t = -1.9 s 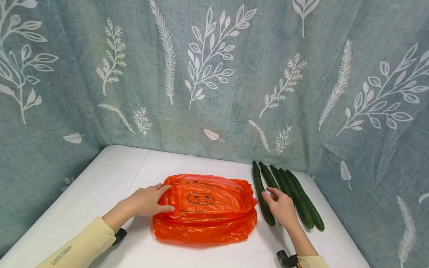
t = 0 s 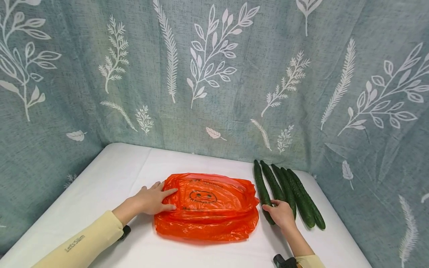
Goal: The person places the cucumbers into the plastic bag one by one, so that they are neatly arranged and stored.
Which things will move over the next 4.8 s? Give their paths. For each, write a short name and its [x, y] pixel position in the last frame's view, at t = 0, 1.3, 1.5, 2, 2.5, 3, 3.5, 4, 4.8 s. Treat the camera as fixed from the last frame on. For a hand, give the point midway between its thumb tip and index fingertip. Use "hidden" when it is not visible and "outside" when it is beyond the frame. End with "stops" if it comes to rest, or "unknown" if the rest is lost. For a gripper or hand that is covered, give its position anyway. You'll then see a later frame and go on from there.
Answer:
long green cucumber: [262, 191] [263, 191] [263, 192] [262, 191] [263, 192] [264, 193] [264, 192] [264, 188] [245, 181]
right hand: [270, 200] [270, 202] [270, 202] [270, 202] [270, 203] [273, 202] [273, 199] [273, 194] [262, 190]

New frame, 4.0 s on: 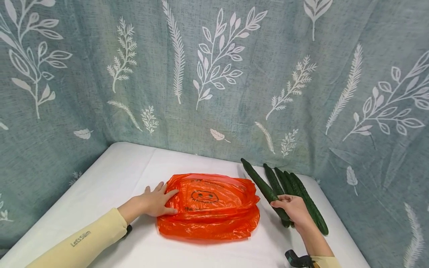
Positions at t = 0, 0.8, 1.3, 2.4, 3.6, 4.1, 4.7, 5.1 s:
long green cucumber: [267, 191] [248, 184] [236, 186] [223, 192] [218, 194] stops
right hand: [276, 197] [265, 193] [257, 193] [250, 197] [241, 196] [241, 198] [249, 202] [253, 204]

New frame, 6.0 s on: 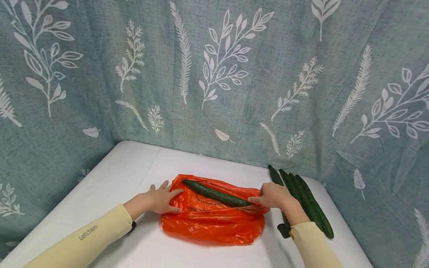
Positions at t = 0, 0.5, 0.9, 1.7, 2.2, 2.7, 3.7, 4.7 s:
long green cucumber: [221, 197] [222, 197] [222, 197] [224, 189] stops
right hand: [258, 200] [244, 200] [237, 201] [238, 193] [239, 191] [241, 190] stops

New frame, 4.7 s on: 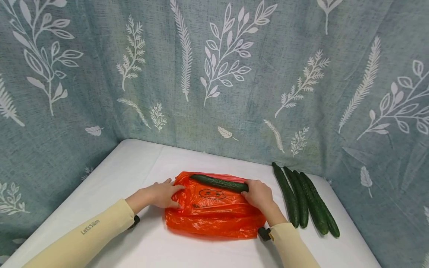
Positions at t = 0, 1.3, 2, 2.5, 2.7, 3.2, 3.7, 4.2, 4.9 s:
right hand: [246, 186] [247, 186] [243, 185] [240, 185] [239, 185] [235, 184] [235, 184] [241, 185] [240, 187]

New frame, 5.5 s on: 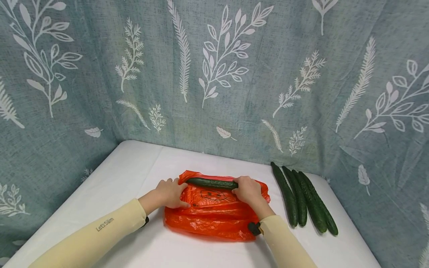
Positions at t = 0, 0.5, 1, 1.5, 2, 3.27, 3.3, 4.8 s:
right hand: [236, 184] [235, 184] [235, 185] [235, 185] [234, 184] [255, 184] [255, 185] [251, 206]

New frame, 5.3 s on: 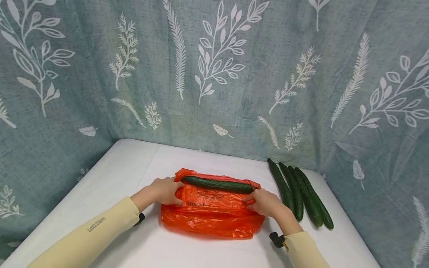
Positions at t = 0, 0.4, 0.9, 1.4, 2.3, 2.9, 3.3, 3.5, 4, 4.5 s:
right hand: [249, 203] [250, 195] [265, 185] [281, 184] [289, 191] [289, 194] [288, 194] [288, 195] [286, 197] [285, 198]

